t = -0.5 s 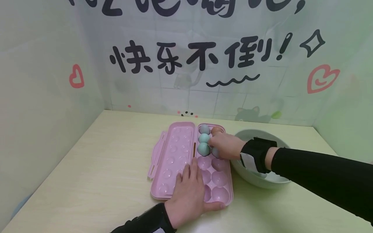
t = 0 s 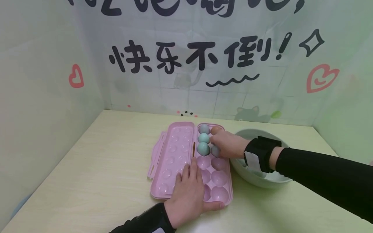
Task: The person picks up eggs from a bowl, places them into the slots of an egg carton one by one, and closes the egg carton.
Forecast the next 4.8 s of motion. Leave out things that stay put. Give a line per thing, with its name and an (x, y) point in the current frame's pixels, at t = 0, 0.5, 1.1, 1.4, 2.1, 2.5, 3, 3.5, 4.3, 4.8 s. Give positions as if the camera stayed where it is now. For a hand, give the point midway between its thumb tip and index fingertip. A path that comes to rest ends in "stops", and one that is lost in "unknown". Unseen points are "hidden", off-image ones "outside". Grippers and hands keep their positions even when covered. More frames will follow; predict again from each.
right hand: (211, 149) (226, 131) (247, 143) (250, 158) (249, 163) (251, 164) (248, 167) (250, 165) (255, 166) (256, 165)

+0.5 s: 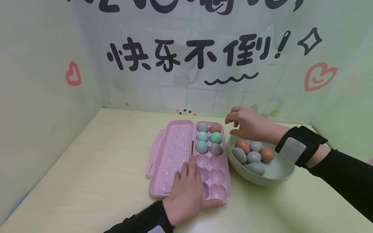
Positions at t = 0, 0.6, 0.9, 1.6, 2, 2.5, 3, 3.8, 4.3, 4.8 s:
right hand: (225, 129) (246, 142) (248, 157) (247, 161) (249, 162) (246, 165) (248, 163) (254, 165) (255, 164) (255, 162)

